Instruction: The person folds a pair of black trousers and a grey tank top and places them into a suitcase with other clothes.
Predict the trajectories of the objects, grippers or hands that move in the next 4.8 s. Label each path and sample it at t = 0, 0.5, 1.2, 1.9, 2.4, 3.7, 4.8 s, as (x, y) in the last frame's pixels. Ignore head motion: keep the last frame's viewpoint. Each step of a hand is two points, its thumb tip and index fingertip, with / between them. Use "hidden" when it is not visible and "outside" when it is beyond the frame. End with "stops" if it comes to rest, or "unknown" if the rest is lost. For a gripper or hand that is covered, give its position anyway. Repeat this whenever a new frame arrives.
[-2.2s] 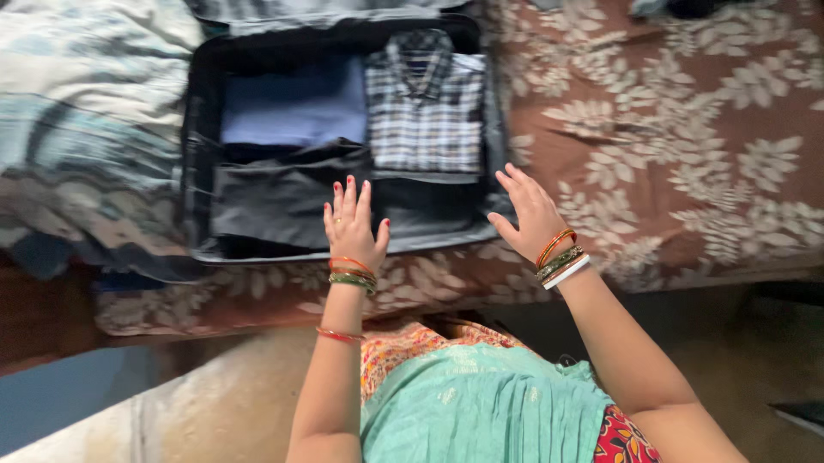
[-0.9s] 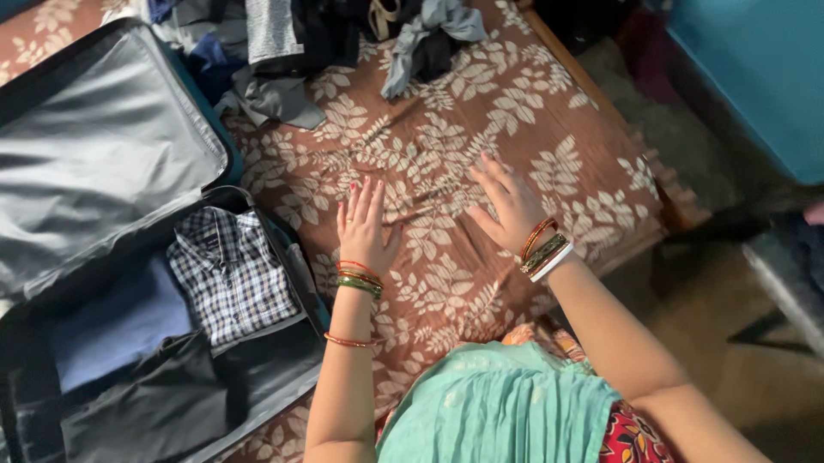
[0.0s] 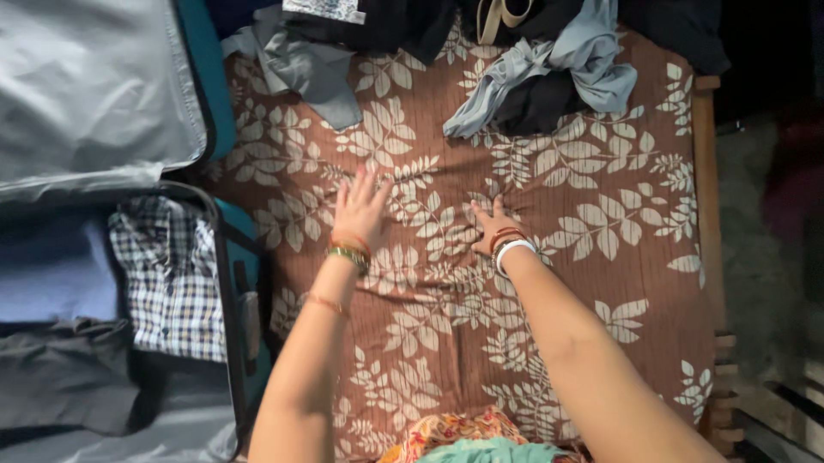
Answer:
black trousers: (371, 23) (371, 23) (415, 140) (393, 233) (485, 272) (509, 338) (504, 322)
left hand: (390, 221)/(389, 177) (378, 63)/(367, 50) (400, 268)/(383, 244) (243, 371)/(262, 292) (327, 325)/(326, 309) (469, 408)/(471, 411) (410, 382)/(403, 377)
right hand: (476, 249)/(474, 202) (488, 224)/(472, 194) (473, 257)/(472, 227) (395, 326)/(399, 289) (525, 302)/(479, 288) (491, 418)/(481, 400) (477, 413)/(466, 398)

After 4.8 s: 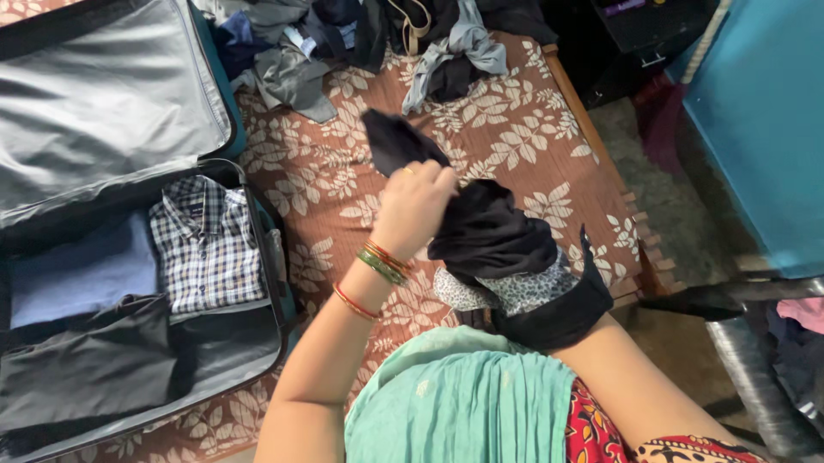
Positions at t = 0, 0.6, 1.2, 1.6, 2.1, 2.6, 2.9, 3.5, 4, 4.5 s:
black trousers: (496, 244) (507, 228) (455, 220) (467, 197) (427, 208) (442, 176) (440, 188) (427, 195) (413, 184) (402, 192)
left hand: (448, 186)/(443, 184) (481, 242)/(490, 220) (401, 178)/(399, 152) (424, 178)/(419, 178) (313, 186)/(307, 191) (381, 187)/(451, 193) (331, 159)/(354, 142) (348, 173)/(367, 164) (298, 183)/(315, 171) (324, 200)/(361, 181)
right hand: (494, 246)/(484, 236) (464, 225)/(453, 220) (424, 183)/(419, 181) (419, 183)/(414, 181) (460, 161)/(454, 158) (473, 159)/(467, 157) (513, 141)/(507, 140) (498, 161)/(496, 159) (551, 121)/(548, 126) (513, 154)/(502, 156)

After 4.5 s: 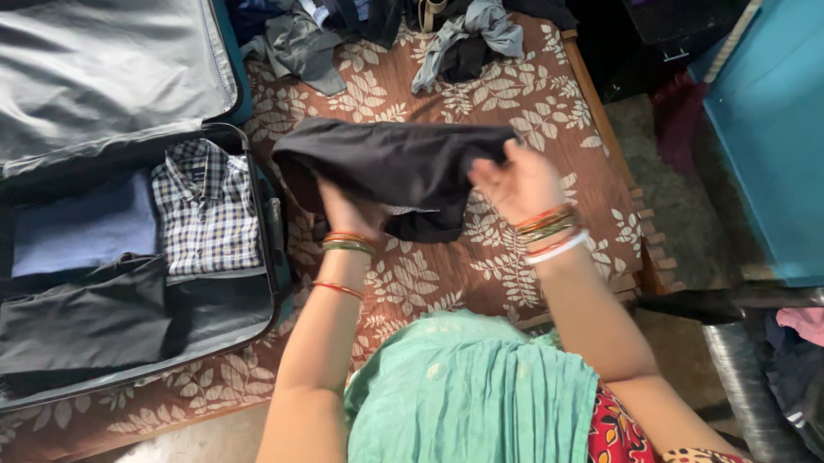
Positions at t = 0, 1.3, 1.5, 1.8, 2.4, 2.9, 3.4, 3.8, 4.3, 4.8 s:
black trousers: (397, 170) (406, 192) (412, 192) (411, 181) (428, 190) (417, 189) (443, 152) (441, 141) (432, 186) (521, 197)
left hand: (316, 174)/(354, 156) (403, 172)/(397, 206) (396, 169)/(390, 196) (398, 176)/(396, 192) (349, 165)/(354, 164) (450, 165)/(465, 165) (408, 186)/(342, 145) (387, 186)/(405, 186) (400, 122)/(422, 124) (506, 171)/(511, 142)
right hand: (512, 138)/(500, 140) (468, 192)/(467, 175) (444, 225)/(456, 189) (462, 201)/(483, 198) (538, 153)/(545, 147) (434, 168)/(447, 140) (514, 120)/(496, 119) (545, 114)/(512, 96) (476, 159)/(464, 146) (454, 156)/(449, 145)

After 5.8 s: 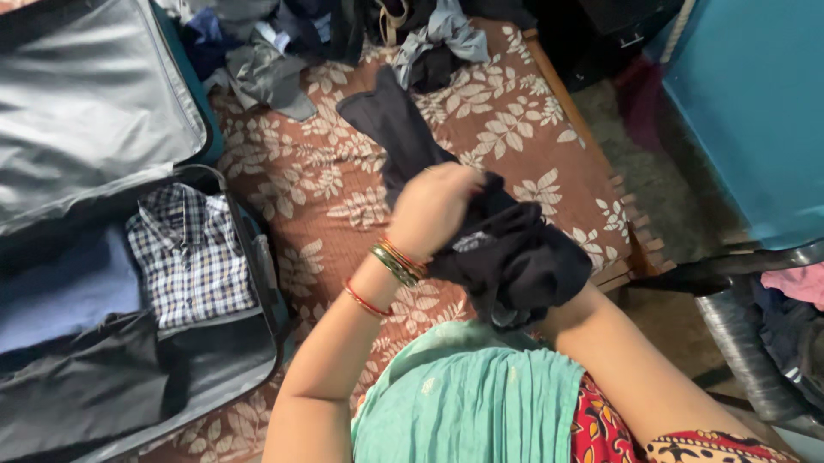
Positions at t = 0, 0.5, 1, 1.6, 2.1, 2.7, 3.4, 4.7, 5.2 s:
black trousers: (496, 231) (521, 223) (466, 208) (411, 198) (419, 192) (427, 186) (426, 199) (443, 218) (493, 183)
left hand: (458, 190)/(466, 184) (516, 271)/(532, 207) (404, 178)/(403, 166) (307, 194)/(298, 193) (433, 182)/(484, 204) (377, 167)/(393, 154) (400, 166)/(422, 154) (377, 172)/(373, 140) (476, 216)/(456, 138)
right hand: (511, 269)/(503, 257) (492, 235)/(482, 223) (435, 188)/(425, 175) (564, 129)/(556, 102) (460, 174)/(465, 148) (469, 161)/(487, 164) (452, 201)/(437, 148) (514, 173)/(525, 117) (499, 152)/(494, 129)

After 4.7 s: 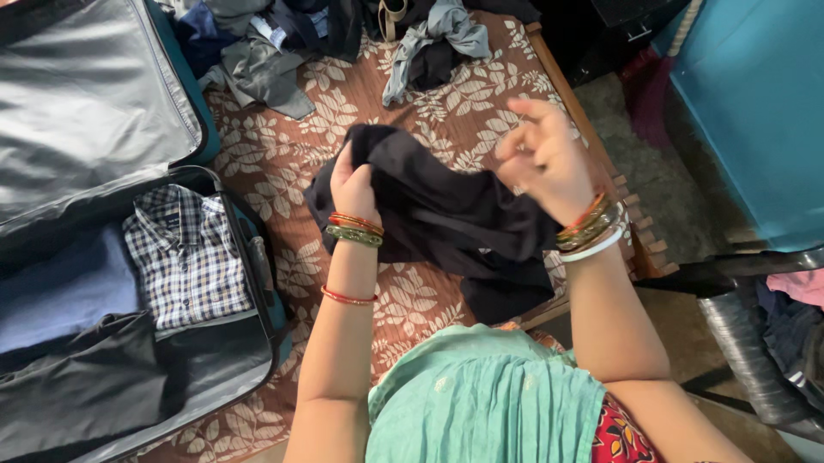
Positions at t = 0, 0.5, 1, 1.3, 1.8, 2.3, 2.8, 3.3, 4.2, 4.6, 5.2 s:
black trousers: (438, 212) (487, 175) (528, 135) (462, 171) (470, 202) (430, 214) (448, 201) (460, 176) (473, 174) (453, 214) (462, 230)
left hand: (371, 167)/(366, 136) (471, 208)/(449, 130) (406, 176)/(399, 166) (390, 154)/(399, 148) (465, 193)/(456, 171) (456, 188)/(451, 186) (461, 194)/(470, 180) (440, 190)/(432, 164) (386, 175)/(384, 173) (404, 185)/(411, 170) (433, 187)/(425, 170)
right hand: (508, 163)/(517, 107) (492, 144)/(487, 121) (634, 75)/(594, 51) (583, 103)/(558, 96) (478, 158)/(476, 122) (430, 154)/(421, 138) (493, 148)/(467, 160) (506, 145)/(498, 124) (517, 137)/(522, 94) (466, 182)/(465, 155) (471, 186)/(475, 178)

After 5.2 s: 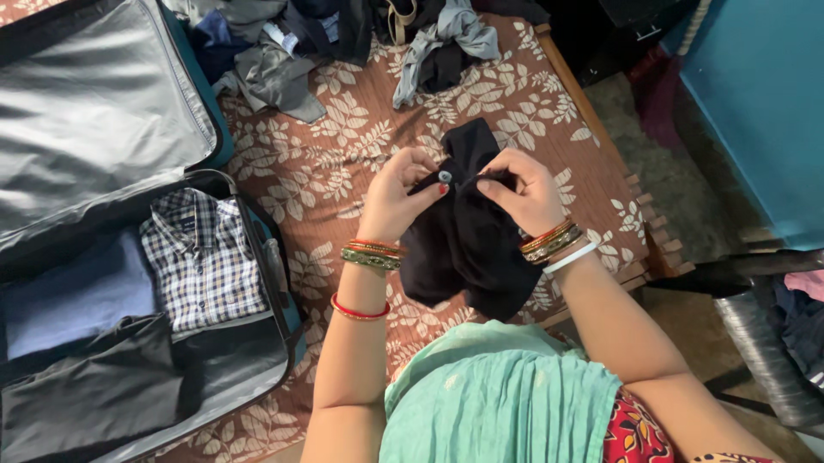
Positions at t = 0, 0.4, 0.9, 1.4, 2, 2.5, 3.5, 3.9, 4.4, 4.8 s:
black trousers: (470, 231) (471, 235) (472, 238) (464, 240) (459, 211) (512, 216) (803, 93) (632, 156) (526, 209) (460, 218)
left hand: (442, 189)/(434, 172) (449, 189)/(449, 175) (448, 194)/(453, 179) (443, 179)/(427, 169) (440, 161)/(465, 167) (488, 187)/(475, 199) (738, 2)/outside (537, 76)/(500, 94) (414, 180)/(386, 175) (341, 180)/(340, 156)
right hand: (479, 189)/(483, 180) (465, 199)/(472, 188) (467, 186)/(467, 178) (465, 171)/(472, 156) (468, 201)/(491, 161) (604, 219)/(605, 199) outside (726, 256)/(724, 239) (540, 320)/(536, 308) (432, 330)/(435, 323)

